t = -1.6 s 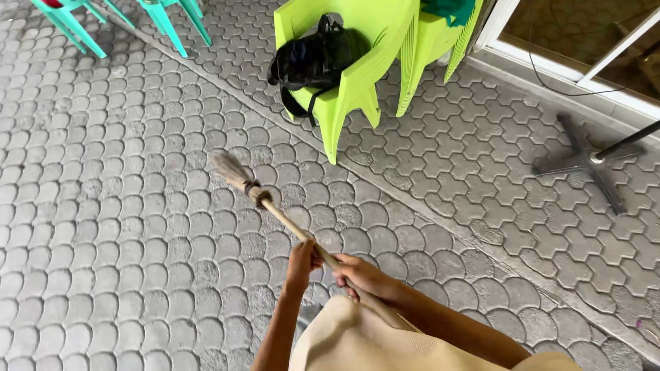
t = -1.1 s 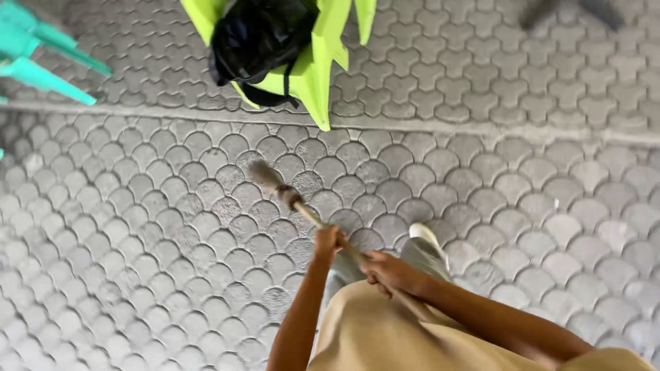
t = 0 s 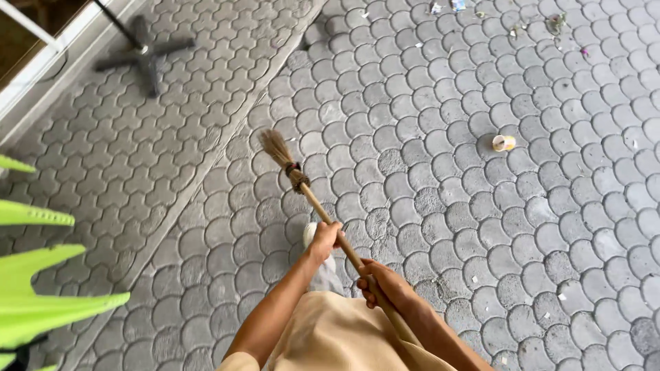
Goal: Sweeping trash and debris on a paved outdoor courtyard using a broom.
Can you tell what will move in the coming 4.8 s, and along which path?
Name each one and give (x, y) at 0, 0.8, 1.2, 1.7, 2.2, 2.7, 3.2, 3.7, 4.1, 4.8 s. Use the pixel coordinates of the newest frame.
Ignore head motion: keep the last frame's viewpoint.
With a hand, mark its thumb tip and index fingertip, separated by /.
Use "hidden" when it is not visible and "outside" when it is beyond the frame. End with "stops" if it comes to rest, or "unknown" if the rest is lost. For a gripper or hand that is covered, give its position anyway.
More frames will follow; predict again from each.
wooden-handled stick broom: (324, 216) (393, 15) outside outside outside outside outside outside outside outside
left hand: (338, 223)/(340, 228) (399, 42)/(392, 49) outside outside outside outside outside outside outside outside
right hand: (365, 268)/(356, 258) (436, 16)/(430, 22) outside outside outside outside outside outside outside outside

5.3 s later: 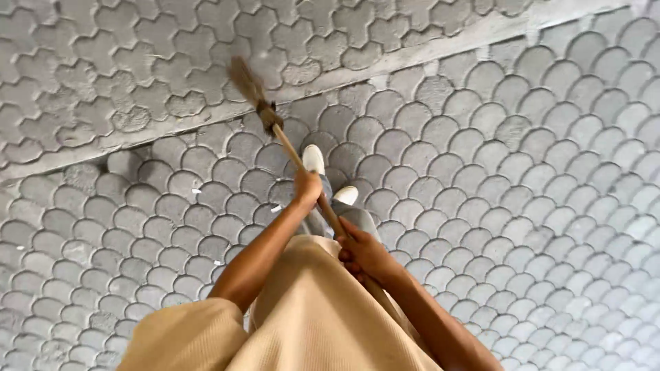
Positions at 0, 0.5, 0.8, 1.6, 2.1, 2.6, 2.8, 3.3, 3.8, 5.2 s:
wooden-handled stick broom: (297, 163) (414, 152) (341, 137) (396, 122) (522, 89) (397, 56) (509, 68) (378, 71) (482, 52) outside
left hand: (318, 173)/(316, 176) (416, 146)/(411, 142) (345, 147)/(349, 154) (402, 130)/(403, 136) (511, 59)/(510, 71) (404, 70)/(413, 82) (494, 42)/(497, 56) (382, 83)/(389, 93) (470, 34)/(470, 38) outside
right hand: (344, 236)/(342, 221) (429, 193)/(424, 189) (409, 198)/(398, 188) (437, 177)/(430, 162) (552, 106)/(547, 88) (474, 107)/(462, 90) (544, 83)/(537, 66) (447, 113)/(436, 95) (505, 63)/(500, 52) outside

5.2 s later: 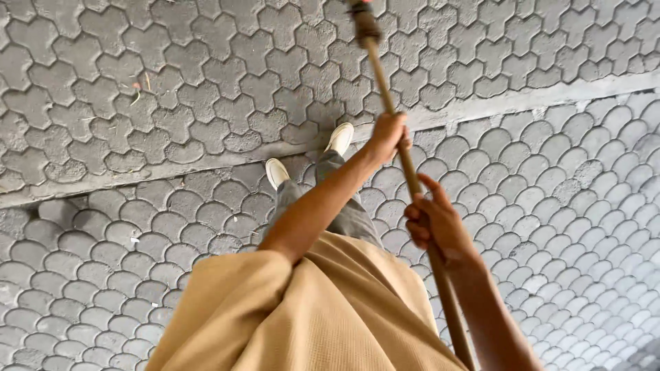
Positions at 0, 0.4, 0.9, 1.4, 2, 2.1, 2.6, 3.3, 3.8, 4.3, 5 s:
wooden-handled stick broom: (405, 160) (322, 133) (443, 123) (283, 115) (348, 103) (271, 106) (353, 28) (286, 25) (155, 85) outside outside
left hand: (405, 116)/(405, 123) (335, 135)/(340, 143) (436, 97)/(435, 102) (301, 124)/(306, 127) (348, 85)/(350, 89) (294, 107)/(299, 112) outside/(353, 9) outside/(289, 4) (194, 92)/(203, 94) outside outside
right hand: (418, 193)/(417, 173) (364, 175)/(358, 162) (459, 149)/(456, 130) (355, 159)/(346, 143) (366, 115)/(360, 106) (319, 142)/(313, 120) (356, 41)/(354, 23) (276, 25)/(275, 5) (188, 97)/(188, 88) outside outside

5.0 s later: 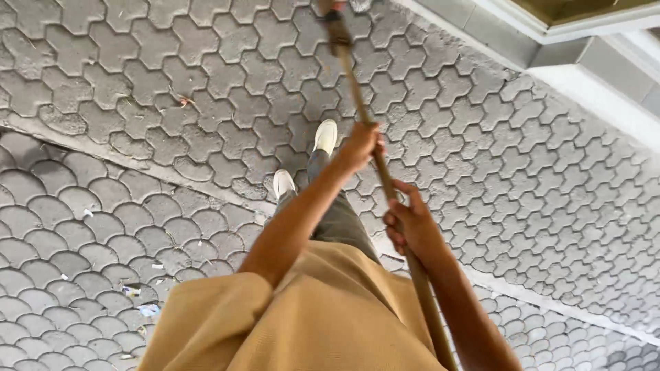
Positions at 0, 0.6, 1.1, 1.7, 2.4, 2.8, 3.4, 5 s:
wooden-handled stick broom: (381, 165) (359, 140) (236, 118) (265, 110) (210, 31) outside (62, 62) outside
left hand: (377, 123)/(378, 128) (353, 116)/(349, 122) (242, 94)/(244, 100) (287, 82)/(290, 92) (242, 13)/(245, 19) outside/(30, 6) (93, 54)/(105, 50) outside
right hand: (394, 199)/(392, 181) (380, 169)/(374, 153) (234, 138)/(237, 126) (231, 122)/(241, 110) (144, 40)/(158, 28) outside outside outside

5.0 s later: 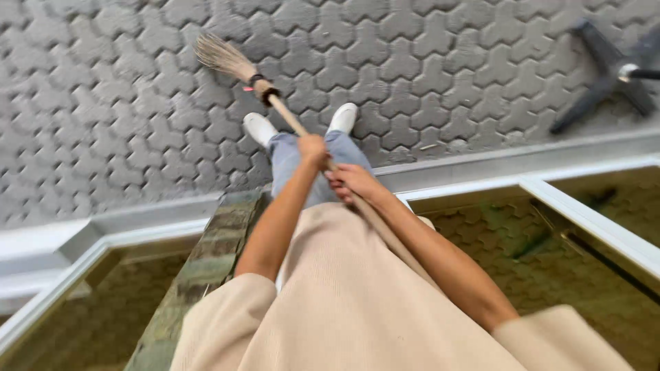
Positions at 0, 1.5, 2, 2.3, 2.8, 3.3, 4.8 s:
wooden-handled stick broom: (301, 132) (262, 99) (430, 102) (269, 57) (396, 87) (181, 57) outside
left hand: (329, 145)/(326, 143) (282, 99)/(283, 101) (427, 67)/(419, 70) (285, 57)/(286, 64) (404, 61)/(388, 60) (216, 59)/(210, 68) outside
right hand: (332, 178)/(330, 175) (298, 140)/(294, 126) (419, 101)/(417, 87) (296, 97)/(294, 86) (383, 76)/(386, 70) (215, 96)/(215, 75) outside

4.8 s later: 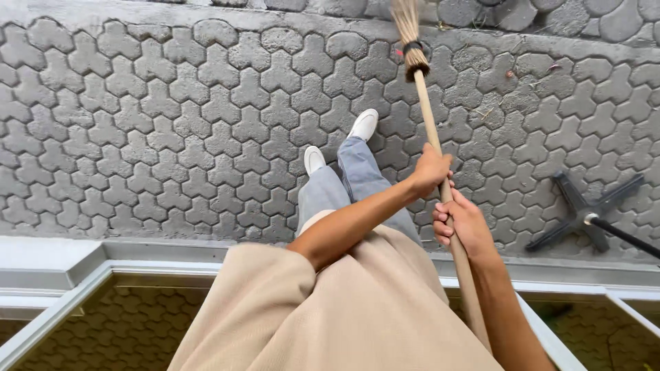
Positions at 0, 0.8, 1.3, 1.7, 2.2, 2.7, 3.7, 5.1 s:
wooden-handled stick broom: (435, 146) (451, 124) (314, 92) (361, 68) (254, 64) (270, 21) outside outside
left hand: (443, 157)/(434, 152) (455, 137)/(443, 133) (324, 102)/(319, 103) (368, 84)/(362, 88) (280, 90)/(269, 83) (271, 25)/(280, 42) (261, 4)/outside outside
right hand: (435, 203)/(437, 182) (459, 182)/(458, 161) (345, 128)/(341, 116) (357, 131)/(363, 112) (264, 108)/(268, 102) (278, 86)/(283, 68) (271, 30)/(269, 17) outside

